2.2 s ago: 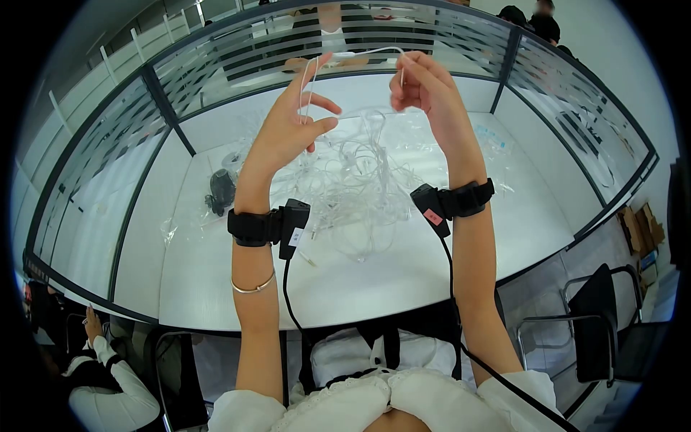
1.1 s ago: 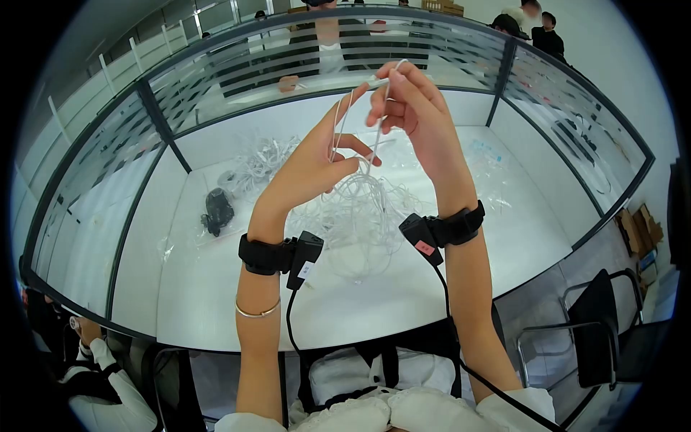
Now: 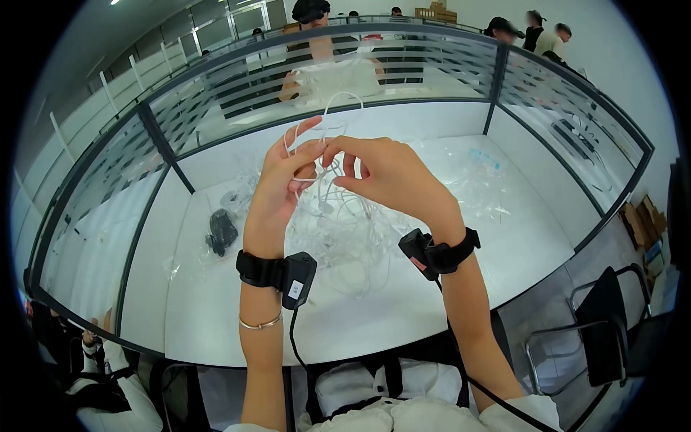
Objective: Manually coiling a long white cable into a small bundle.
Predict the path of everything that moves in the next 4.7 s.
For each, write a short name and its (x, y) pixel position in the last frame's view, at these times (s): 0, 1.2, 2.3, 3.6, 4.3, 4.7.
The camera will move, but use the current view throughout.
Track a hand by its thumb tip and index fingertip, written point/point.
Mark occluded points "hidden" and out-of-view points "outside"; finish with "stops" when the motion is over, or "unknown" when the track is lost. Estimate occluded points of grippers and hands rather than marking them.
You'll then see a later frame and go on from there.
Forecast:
white earphone cable: (327, 135) (349, 155) (351, 145) (341, 160) (344, 153) (340, 149)
left hand: (320, 147)/(318, 124) (338, 168)/(335, 163) (342, 166)/(337, 157) (340, 179)/(337, 160) (332, 192)/(333, 174) (316, 145)/(326, 164)
right hand: (341, 181)/(337, 168) (358, 155)/(365, 157) (368, 144)/(374, 147) (352, 163)/(349, 160) (361, 138)/(359, 139) (363, 130)/(357, 130)

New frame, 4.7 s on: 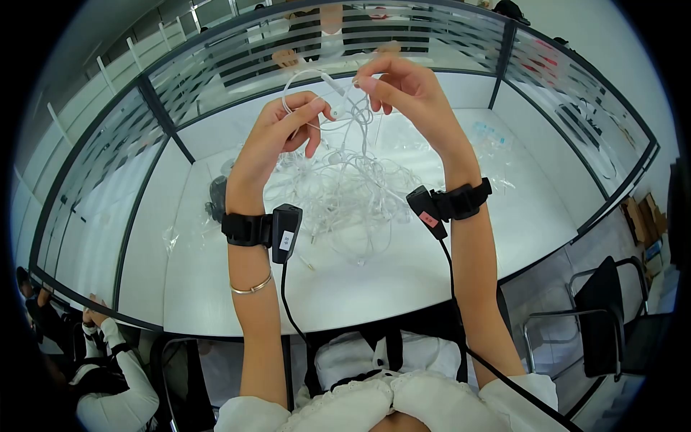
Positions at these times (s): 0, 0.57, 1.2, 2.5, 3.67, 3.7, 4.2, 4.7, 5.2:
white earphone cable: (343, 103) (336, 110) (330, 124) (342, 128) (345, 128) (345, 128) (341, 124) (346, 118) (355, 117)
left hand: (319, 99)/(329, 119) (310, 93)/(330, 102) (312, 92)/(327, 106) (324, 120)/(308, 157) (339, 133)/(321, 141) (334, 127)/(320, 137) (288, 88)/(285, 113) (280, 89)/(284, 111) (353, 125)/(350, 96)
right hand: (368, 83)/(362, 84) (360, 91)/(357, 92) (339, 143)/(334, 139) (365, 120)/(367, 146) (352, 129)/(355, 134) (352, 128)/(354, 134) (362, 146)/(346, 123) (376, 97)/(367, 95) (371, 101)/(359, 113)

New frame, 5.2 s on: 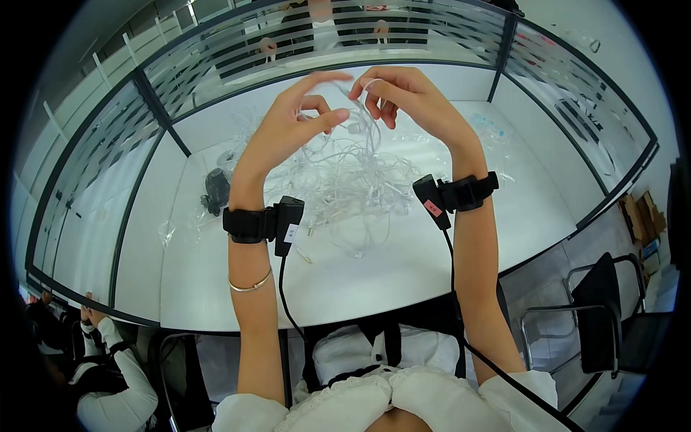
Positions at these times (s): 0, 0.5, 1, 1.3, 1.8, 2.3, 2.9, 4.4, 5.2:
white earphone cable: (354, 106) (356, 107) (350, 103) (350, 98) (346, 74) (336, 93) (337, 86) (348, 82) (356, 60)
left hand: (352, 113)/(349, 84) (325, 88)/(326, 86) (314, 75)/(311, 73) (318, 78)/(310, 69) (292, 97)/(286, 94) (261, 69)/(266, 78) (275, 76)/(283, 91) (300, 82)/(295, 103) (285, 89)/(297, 92)
right hand: (371, 89)/(358, 101) (396, 57)/(373, 87) (383, 119)/(357, 113) (359, 98)/(361, 114) (387, 54)/(401, 84) (357, 117)/(352, 114) (359, 96)/(364, 99) (370, 80)/(366, 83) (405, 60)/(396, 74)

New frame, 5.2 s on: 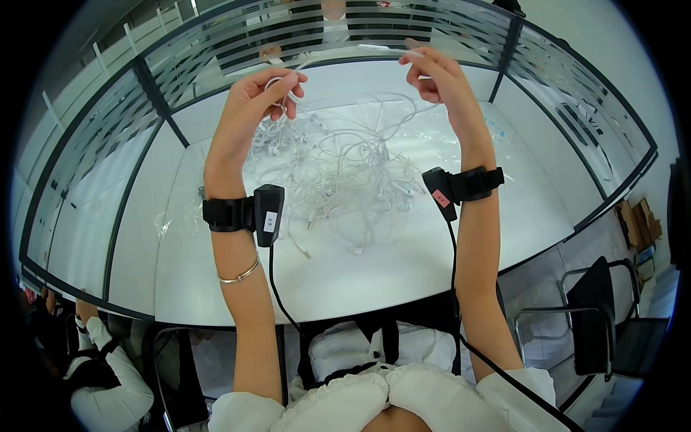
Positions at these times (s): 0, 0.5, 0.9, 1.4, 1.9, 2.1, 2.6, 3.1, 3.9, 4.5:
white earphone cable: (365, 52) (344, 75) (330, 86) (342, 69) (350, 43) (360, 45) (364, 61) (359, 63) (478, 62) (546, 163)
left hand: (292, 78)/(303, 82) (313, 73)/(333, 77) (327, 87)/(344, 74) (276, 69)/(296, 71) (233, 57)/(246, 83) (214, 65)/(225, 84) (221, 74)/(245, 88) (161, 104)/(176, 92) (291, 72)/(287, 65) (272, 99)/(274, 108)
right hand: (414, 54)/(404, 68) (355, 83)/(355, 55) (339, 97)/(347, 85) (371, 72)/(374, 72) (444, 30)/(421, 41) (486, 36)/(469, 53) (492, 45)/(484, 69) (523, 86)/(521, 92) (503, 49)/(481, 65) (612, 81)/(568, 67)

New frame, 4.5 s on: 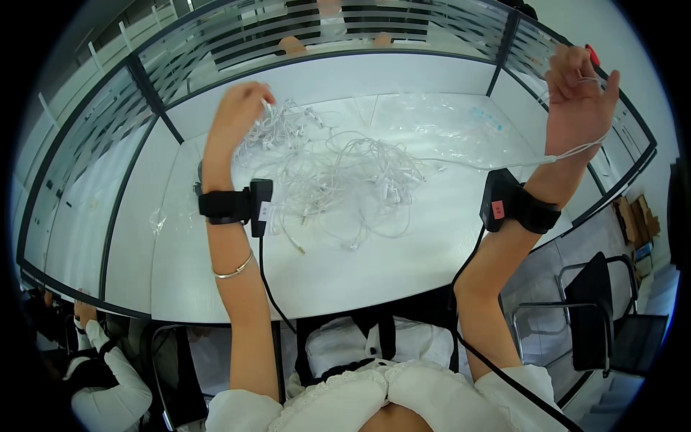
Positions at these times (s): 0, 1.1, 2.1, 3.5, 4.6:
white earphone cable: (545, 157) (515, 129) (376, 92) (409, 62) (429, 91)
left hand: (265, 93)/(267, 102) (115, 113)/(132, 95) (309, 53)/(323, 83) (266, 126)/(279, 110) (391, 96)/(387, 119)
right hand: (613, 75)/(567, 60) (550, 74)/(541, 83) (345, 71)/(347, 55) (371, 35)/(392, 59) (469, 5)/(444, 56)

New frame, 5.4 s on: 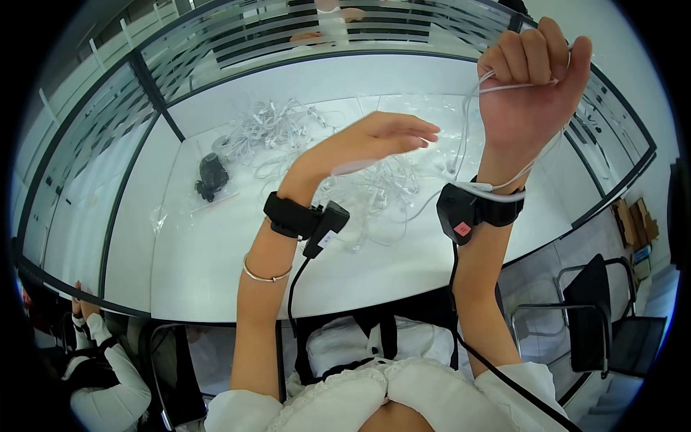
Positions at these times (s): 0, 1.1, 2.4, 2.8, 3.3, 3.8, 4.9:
white earphone cable: (470, 124) (439, 57) (266, 47) (336, 51) (357, 46) (472, 37) (483, 99)
left hand: (421, 148)/(435, 131) (330, 66)/(323, 93) (199, 65)/(208, 82) (285, 36)/(286, 69) (237, 27)/(251, 51) (394, 87)/(382, 98) (448, 169)/(445, 160)
right hand: (585, 44)/(559, 78) (481, 26)/(462, 47) (499, 72)/(490, 61) (434, 31)/(384, 14) (403, 51)/(413, 88) (537, 33)/(546, 60) (530, 39)/(537, 62)

